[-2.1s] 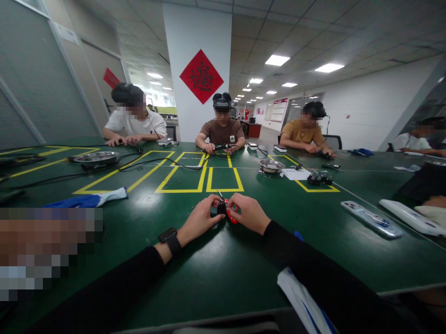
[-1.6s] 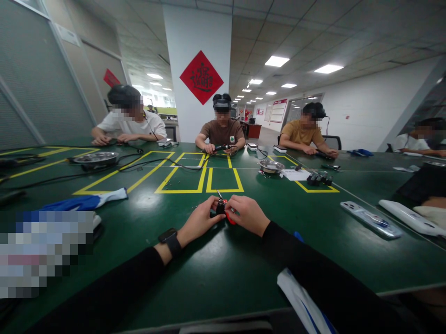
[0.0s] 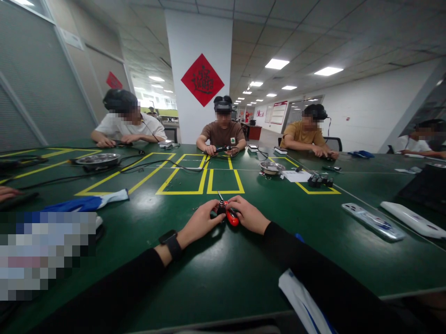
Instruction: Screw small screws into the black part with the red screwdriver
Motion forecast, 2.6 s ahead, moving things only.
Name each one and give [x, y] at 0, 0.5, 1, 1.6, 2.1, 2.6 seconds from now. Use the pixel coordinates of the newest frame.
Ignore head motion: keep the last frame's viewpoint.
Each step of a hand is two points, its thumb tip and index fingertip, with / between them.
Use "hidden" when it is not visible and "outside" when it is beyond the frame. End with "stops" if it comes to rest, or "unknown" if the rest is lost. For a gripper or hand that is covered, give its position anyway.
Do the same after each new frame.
red and black screwdriver: [229, 212] [233, 216] [252, 192] [267, 188] [253, 194] [249, 196]
right hand: [240, 214]/[227, 211] [240, 215]/[230, 214] [247, 192]/[244, 185] [258, 191]/[254, 190] [243, 200]/[240, 197] [240, 201]/[237, 198]

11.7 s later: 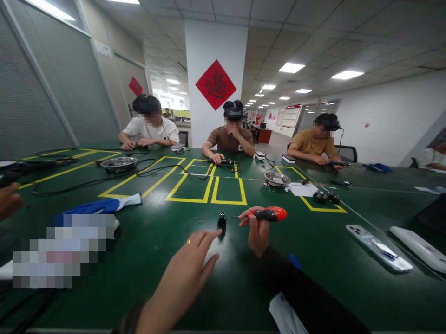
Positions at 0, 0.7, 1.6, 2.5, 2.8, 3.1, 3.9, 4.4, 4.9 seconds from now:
red and black screwdriver: [261, 214] [256, 216] [249, 217] [249, 217] [249, 218] [249, 218] [247, 217] [250, 214] [246, 204]
right hand: [253, 215]/[251, 212] [248, 218]/[245, 213] [239, 220]/[237, 216] [240, 219]/[239, 214] [239, 220]/[239, 214] [239, 221]/[238, 216] [236, 222]/[237, 216] [239, 218]/[239, 213] [244, 212]/[242, 203]

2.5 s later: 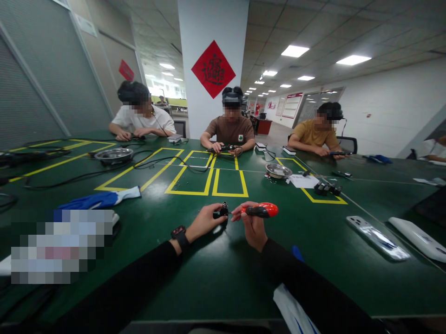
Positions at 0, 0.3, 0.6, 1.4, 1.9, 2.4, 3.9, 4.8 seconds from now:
red and black screwdriver: [253, 211] [253, 212] [253, 212] [251, 211] [254, 209] [250, 198] [255, 206] [254, 209]
right hand: [244, 214]/[243, 208] [243, 214]/[242, 208] [242, 215]/[242, 210] [240, 216]/[240, 210] [243, 212]/[242, 207] [248, 206]/[246, 196] [243, 210]/[249, 203] [243, 213]/[245, 203]

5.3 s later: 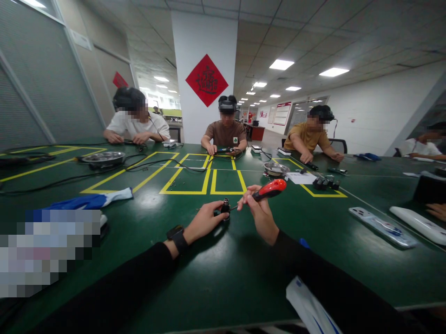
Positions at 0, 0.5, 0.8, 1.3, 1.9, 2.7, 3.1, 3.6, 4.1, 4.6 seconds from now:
red and black screwdriver: [261, 194] [261, 206] [260, 201] [262, 198] [263, 202] [255, 195] stops
right hand: [249, 198]/[251, 191] [241, 205]/[250, 204] [246, 201]/[248, 195] [244, 200]/[248, 199] [247, 200]/[246, 196] [247, 203]/[244, 194] stops

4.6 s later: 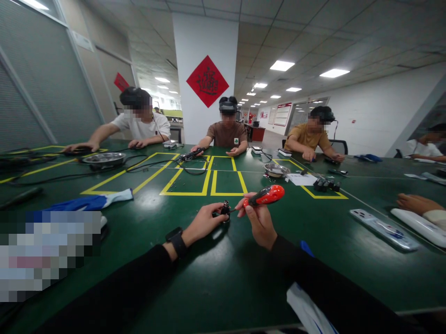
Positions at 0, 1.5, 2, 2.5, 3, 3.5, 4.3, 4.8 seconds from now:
red and black screwdriver: [257, 199] [257, 193] [264, 197] [263, 204] [256, 191] [269, 193] [251, 196] [241, 197]
left hand: [227, 216]/[229, 212] [228, 217]/[229, 214] [228, 217]/[229, 213] [227, 217]/[228, 213] [227, 216]/[229, 212] [230, 222]/[226, 200] [200, 191]/[203, 199] [200, 204]/[192, 207]
right hand: [248, 206]/[245, 198] [247, 202]/[251, 191] [250, 198]/[255, 194] [247, 200]/[255, 204] [248, 199]/[246, 192] [265, 191]/[258, 190] unknown

